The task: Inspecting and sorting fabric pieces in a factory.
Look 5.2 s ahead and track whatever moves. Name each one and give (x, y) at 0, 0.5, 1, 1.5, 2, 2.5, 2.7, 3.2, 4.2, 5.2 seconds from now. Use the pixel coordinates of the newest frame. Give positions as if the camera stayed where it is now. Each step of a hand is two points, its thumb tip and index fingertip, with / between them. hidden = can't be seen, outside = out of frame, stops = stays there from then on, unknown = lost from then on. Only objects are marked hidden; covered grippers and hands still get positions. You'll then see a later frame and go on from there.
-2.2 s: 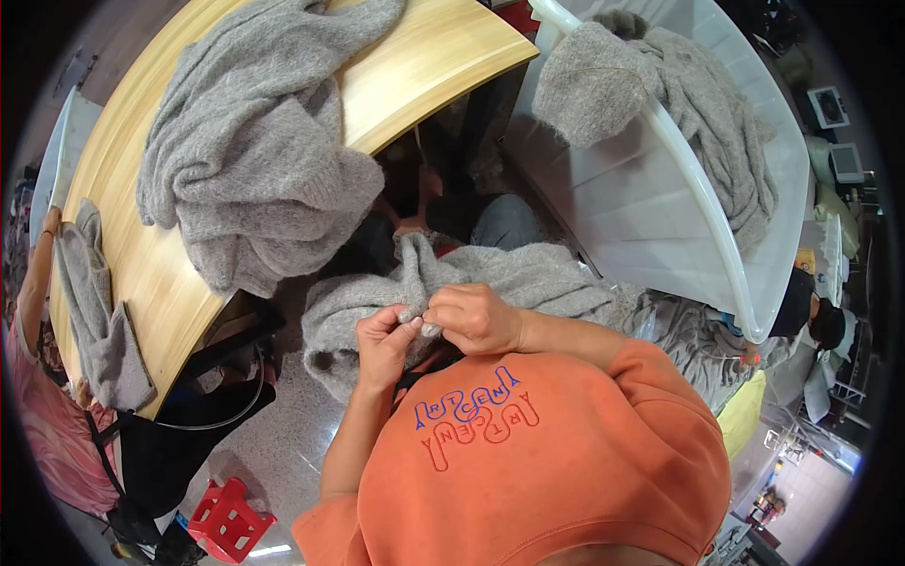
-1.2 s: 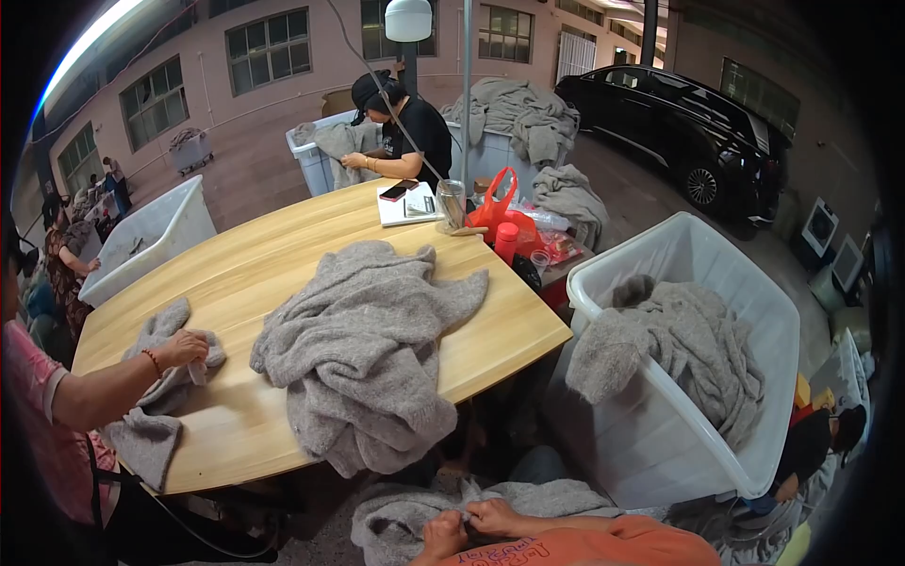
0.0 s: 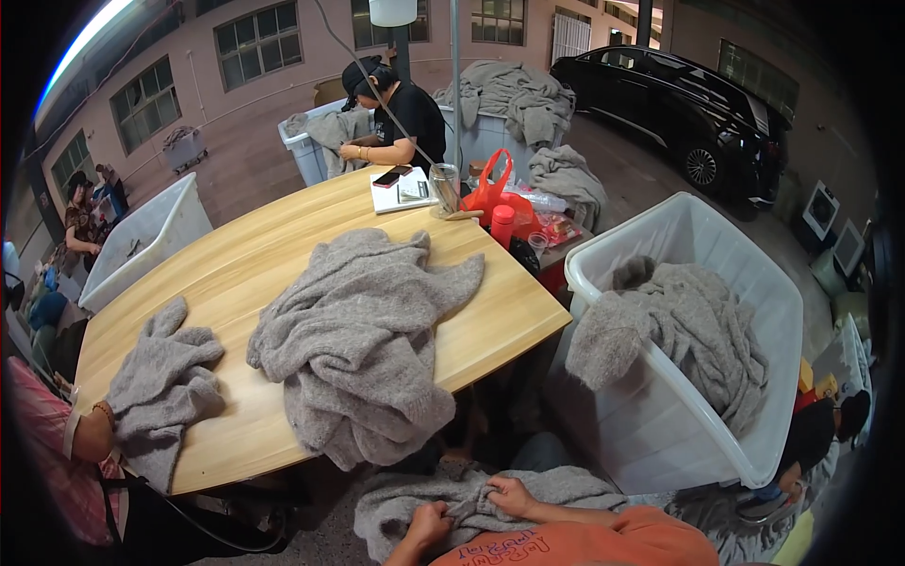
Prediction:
left hand: (451, 517)/(448, 514) (469, 508)/(464, 511) (472, 502)/(463, 506) (455, 497)/(445, 505) (465, 492)/(462, 502) (477, 494)/(473, 505) (475, 496)/(475, 505) (471, 502)/(472, 499) (461, 502)/(459, 503) (451, 491)/(449, 490)
right hand: (489, 497)/(484, 487) (471, 512)/(469, 504) (474, 504)/(471, 497) (507, 501)/(508, 488) (512, 491)/(507, 487) (484, 521)/(473, 517) (483, 515)/(476, 509) (484, 502)/(477, 500) (476, 509)/(470, 504) (483, 480)/(481, 476)

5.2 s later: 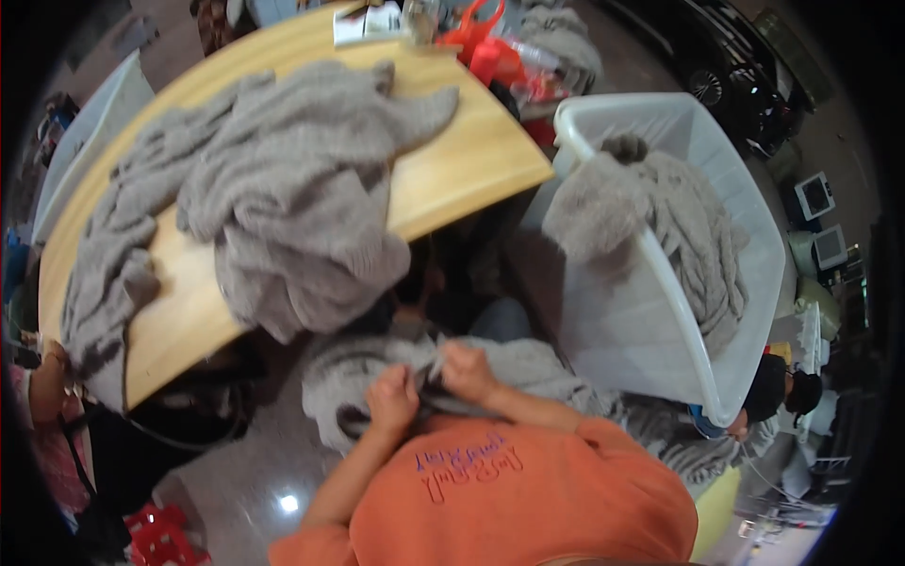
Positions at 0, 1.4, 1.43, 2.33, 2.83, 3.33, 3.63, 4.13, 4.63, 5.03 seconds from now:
grey knit sweater: (431, 368) (428, 368) (428, 367) (416, 362) stops
left hand: (408, 375)/(405, 374) (395, 375)/(396, 372) (395, 374)/(395, 370) (421, 384)/(420, 379) (422, 384)/(422, 381) (417, 382)/(418, 379) (412, 377)/(413, 376) (414, 378)/(414, 376) (382, 380)/(385, 371) (412, 383)/(413, 381)
right hand: (448, 362)/(446, 357) (479, 371)/(475, 367) (481, 371)/(476, 367) (437, 377)/(430, 375) (440, 384)/(429, 377) (436, 386)/(429, 381) (438, 384)/(431, 378) (435, 374)/(435, 373) (451, 357)/(453, 353) (421, 382)/(422, 378)

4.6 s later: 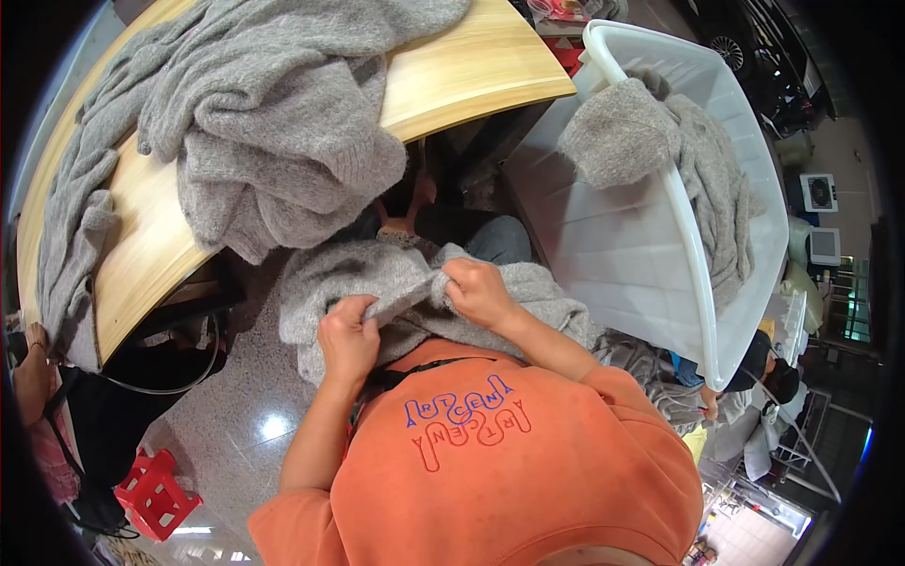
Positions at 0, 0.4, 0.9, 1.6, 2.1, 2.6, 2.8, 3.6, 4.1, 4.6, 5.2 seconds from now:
grey knit sweater: (410, 290) (409, 284) (442, 288) (434, 292) (435, 276) (426, 282) (428, 283) (432, 287) (436, 277) (570, 271) hidden
left hand: (365, 312)/(370, 302) (404, 318)/(405, 315) (382, 302)/(386, 300) (383, 308)/(383, 303) (421, 309)/(424, 310) (424, 320)/(427, 313) (424, 326)/(429, 321) (422, 315)/(422, 315) (403, 335)/(400, 309) (497, 264)/(502, 275) unknown
right hand: (452, 284)/(454, 279) (415, 317)/(417, 312) (482, 297)/(478, 279) (479, 297)/(470, 287) (442, 321)/(437, 317) (445, 326)/(443, 321) (450, 325)/(443, 320) (444, 314)/(449, 313) (474, 303)/(458, 277) (530, 326)/(522, 303) (668, 332)/(664, 323)

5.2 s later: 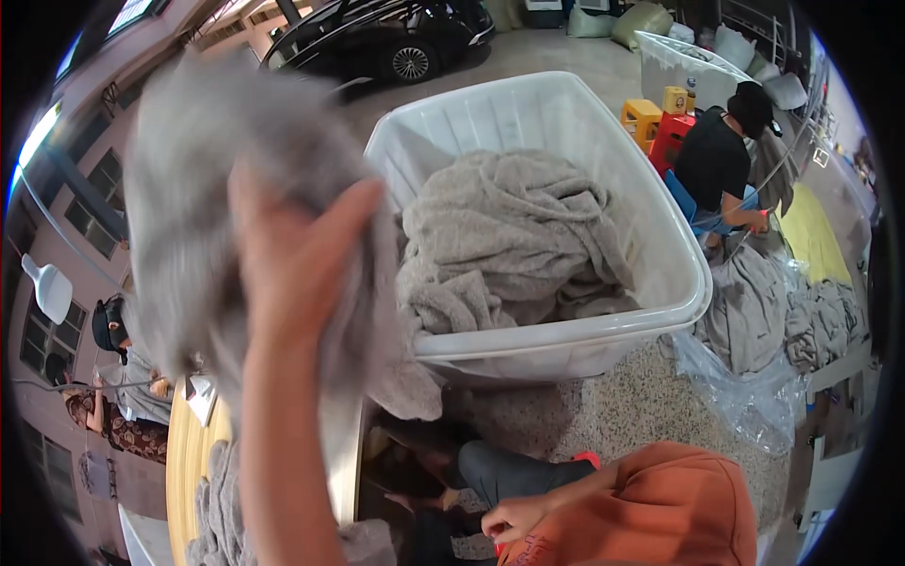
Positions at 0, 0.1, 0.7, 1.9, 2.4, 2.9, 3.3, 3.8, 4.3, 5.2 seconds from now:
grey knit sweater: (233, 198) (275, 78) (361, 226) stops
grey knit sweater: (219, 509) (219, 509) (219, 509) outside outside outside outside outside outside outside
grey knit sweater with white label: hidden hidden hidden outside outside outside (299, 559) stops
left hand: (334, 218)/(268, 181) (439, 171)/(360, 91) (346, 511)/(328, 497) outside outside outside outside outside outside outside
right hand: (496, 544)/(492, 539) (510, 537)/(506, 532) (516, 545)/(513, 540) (399, 543)/(390, 526) outside outside outside outside outside (464, 513)/(444, 500)

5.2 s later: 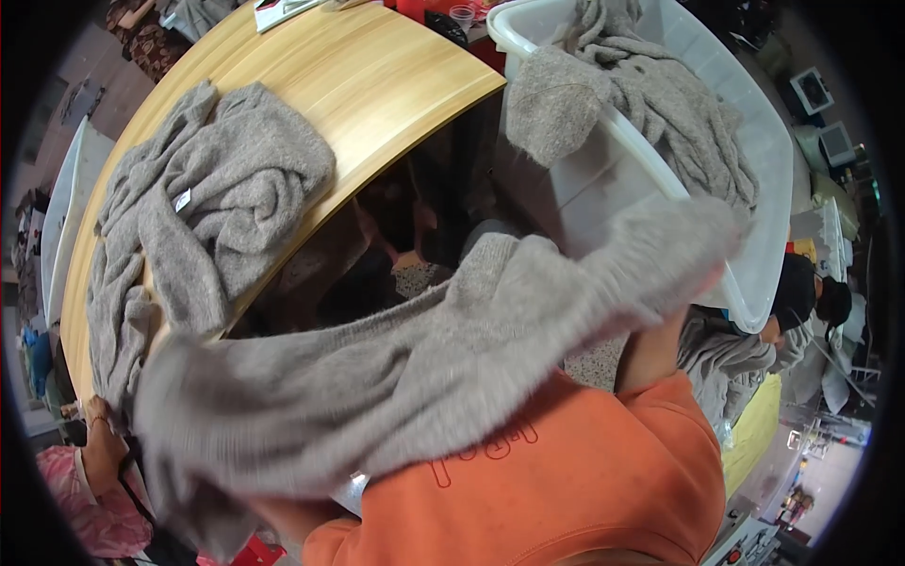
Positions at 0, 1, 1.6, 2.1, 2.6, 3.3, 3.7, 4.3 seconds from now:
grey knit sweater: (424, 361) (418, 305) (425, 308) (420, 299) stops
left hand: (240, 371)/(245, 349) (346, 389)/(349, 376) (375, 345)/(381, 328) (410, 335)/(412, 328) (412, 339)/(412, 338) (389, 337)/(392, 332) (372, 336)/(374, 327) (400, 329)/(405, 326)
right hand: (692, 219)/(672, 192) (506, 270)/(495, 238) (501, 328)/(497, 321) (420, 339)/(407, 313) (408, 326)/(410, 322) (453, 316)/(442, 300) (448, 314)/(444, 307) (415, 348)/(412, 331)

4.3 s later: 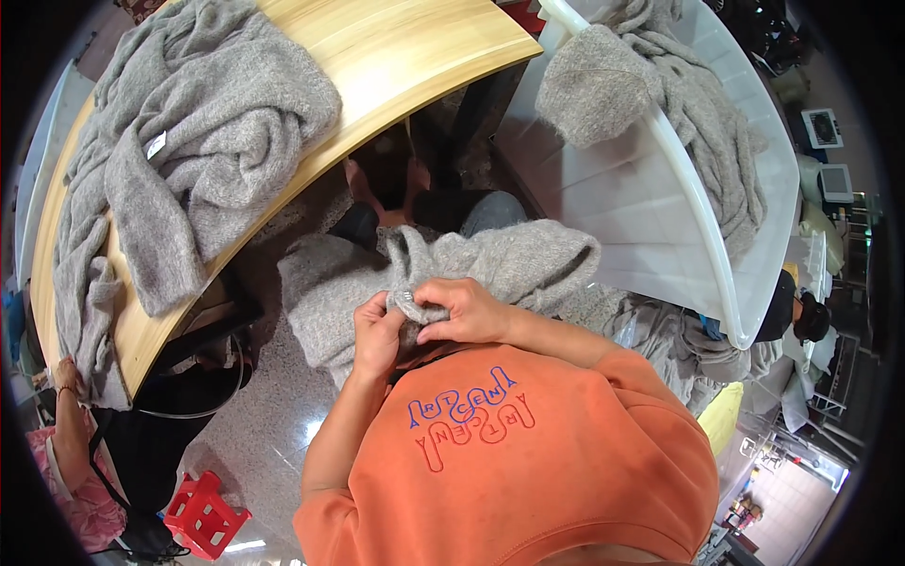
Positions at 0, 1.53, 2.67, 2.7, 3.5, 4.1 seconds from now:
grey knit sweater: (431, 272) (418, 280) (420, 280) (420, 279) (414, 279) (407, 286)
left hand: (408, 304)/(414, 301) (379, 323)/(383, 314) (383, 332)/(381, 332) (383, 331)/(380, 331) (356, 319)/(364, 319) (387, 322)/(382, 335)
right hand: (425, 328)/(424, 308) (400, 322)/(397, 310) (397, 334)/(404, 329) (396, 335)/(405, 332) (448, 290)/(449, 286) (406, 352)/(396, 349)

